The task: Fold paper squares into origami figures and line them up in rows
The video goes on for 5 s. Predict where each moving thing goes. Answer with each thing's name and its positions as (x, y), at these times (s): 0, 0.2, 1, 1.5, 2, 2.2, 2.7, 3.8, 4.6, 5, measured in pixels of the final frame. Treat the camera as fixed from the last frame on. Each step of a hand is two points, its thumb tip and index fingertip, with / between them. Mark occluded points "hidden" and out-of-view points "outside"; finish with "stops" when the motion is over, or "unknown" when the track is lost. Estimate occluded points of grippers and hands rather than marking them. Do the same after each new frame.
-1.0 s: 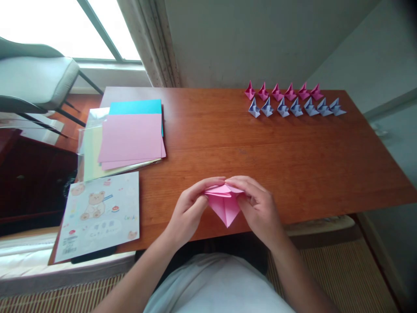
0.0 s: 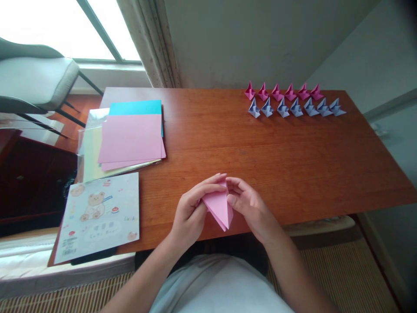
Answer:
pink folded origami paper: (220, 205) (221, 206) (226, 197) (230, 197) (228, 203) (230, 204) (228, 198) (229, 198) (227, 200) (227, 202)
left hand: (214, 197)/(228, 191) (217, 198)/(229, 189) (206, 190)/(219, 183) (222, 197)/(225, 199) (225, 206)/(226, 195) (226, 207)/(230, 200) (224, 198)/(225, 198) (224, 201)/(228, 201) (224, 201)/(226, 205) (226, 202)/(226, 211)
right hand: (228, 196)/(223, 181) (228, 195)/(220, 182) (234, 196)/(231, 183) (234, 199)/(234, 178) (229, 207)/(231, 182) (230, 209)/(230, 183) (236, 199)/(236, 184) (233, 202)/(231, 196) (230, 198)/(228, 196) (229, 193)/(227, 195)

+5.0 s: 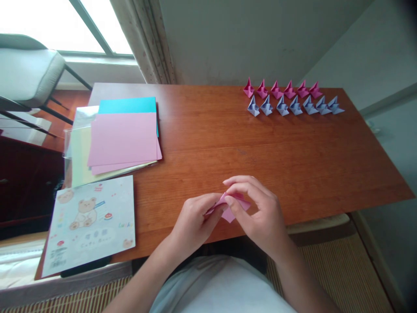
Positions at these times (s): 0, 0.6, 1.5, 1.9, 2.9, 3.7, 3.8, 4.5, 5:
pink folded origami paper: (227, 206) (227, 207) (225, 206) (223, 205) (224, 201) (224, 198) (224, 198) (228, 206) (236, 207)
left hand: (226, 205)/(227, 214) (225, 206)/(225, 216) (222, 202)/(224, 206) (221, 199)/(224, 203) (219, 200)/(223, 199) (219, 198)/(222, 197) (220, 197)/(223, 197) (227, 202)/(228, 205) (225, 202)/(223, 206)
right hand: (230, 197)/(228, 199) (231, 197)/(229, 202) (235, 197)/(234, 202) (237, 197)/(236, 200) (236, 197)/(234, 201) (240, 191)/(238, 195) (240, 191)/(239, 194) (234, 193)/(231, 185) (239, 188)/(240, 191)

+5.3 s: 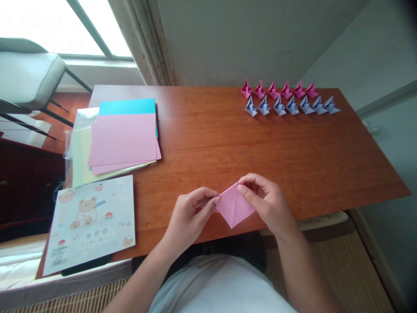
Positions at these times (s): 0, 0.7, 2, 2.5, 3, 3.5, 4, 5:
pink folded origami paper: (234, 204) (233, 195) (224, 194) (223, 193) (223, 199) (227, 210) (226, 213) (231, 210)
left hand: (222, 199)/(221, 205) (233, 206)/(236, 202) (228, 200)/(225, 205) (221, 196)/(219, 199) (212, 193)/(211, 197) (222, 202)/(220, 203) (229, 208)/(224, 215) (227, 200)/(228, 203)
right hand: (238, 187)/(238, 189) (244, 179)/(242, 184) (237, 188)/(236, 196) (237, 191)/(235, 198) (235, 193)/(236, 204) (230, 190)/(227, 195) (227, 196)/(227, 201) (232, 192)/(231, 197)

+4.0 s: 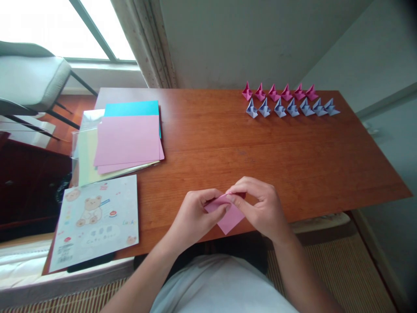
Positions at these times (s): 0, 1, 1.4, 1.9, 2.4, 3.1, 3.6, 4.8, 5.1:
pink folded origami paper: (227, 212) (233, 209) (230, 205) (224, 198) (217, 184) stops
left hand: (230, 207)/(226, 214) (229, 199)/(230, 202) (220, 194)/(220, 199) (210, 191)/(209, 199) (202, 184)/(205, 173) (206, 195)/(218, 187) (202, 197)/(217, 189) (215, 190)/(217, 188) (213, 192)/(218, 188)
right hand: (229, 195)/(228, 200) (234, 192)/(232, 196) (237, 188)/(235, 196) (234, 187)/(233, 194) (231, 182)/(227, 182) (229, 196)/(223, 185) (226, 193)/(223, 188) (228, 190)/(225, 188) (227, 193)/(225, 190)

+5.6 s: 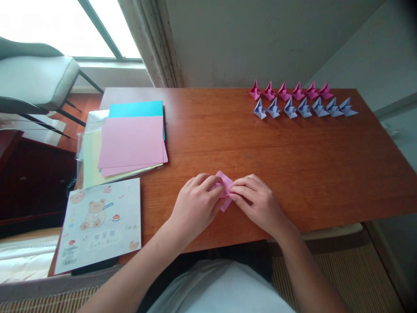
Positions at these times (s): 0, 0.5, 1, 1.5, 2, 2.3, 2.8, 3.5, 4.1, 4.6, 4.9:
left hand: (223, 196)/(222, 194) (222, 193)/(223, 192) (222, 191)/(223, 192) (218, 188)/(222, 173) (211, 188)/(214, 180) (208, 189)/(211, 182) (215, 196)/(224, 178) (215, 191)/(220, 176) (214, 191)/(222, 177) (224, 203)/(229, 185) (230, 205)/(229, 185)
right hand: (233, 195)/(229, 196) (237, 191)/(231, 192) (237, 188)/(232, 191) (233, 185)/(232, 188) (230, 184)/(232, 187) (230, 184)/(232, 187) (226, 180)/(235, 188) stops

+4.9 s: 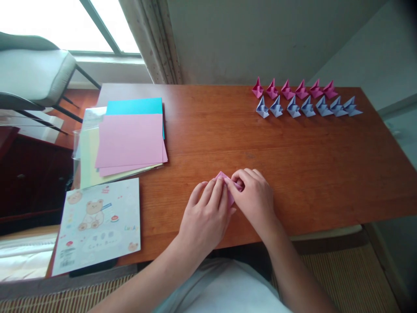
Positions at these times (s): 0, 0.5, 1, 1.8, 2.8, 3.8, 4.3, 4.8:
left hand: (231, 206)/(230, 185) (229, 206)/(228, 187) (241, 219)/(230, 190) (239, 221)/(232, 193) (202, 187)/(201, 193) (211, 187)/(213, 182) (207, 189)/(211, 183) (203, 189)/(204, 191)
right hand: (226, 178)/(235, 188) (228, 180)/(218, 176) (226, 178)/(219, 177) (226, 179)/(221, 175) (228, 179)/(221, 175) (224, 179)/(227, 185) (225, 179)/(229, 187) (225, 179)/(230, 187)

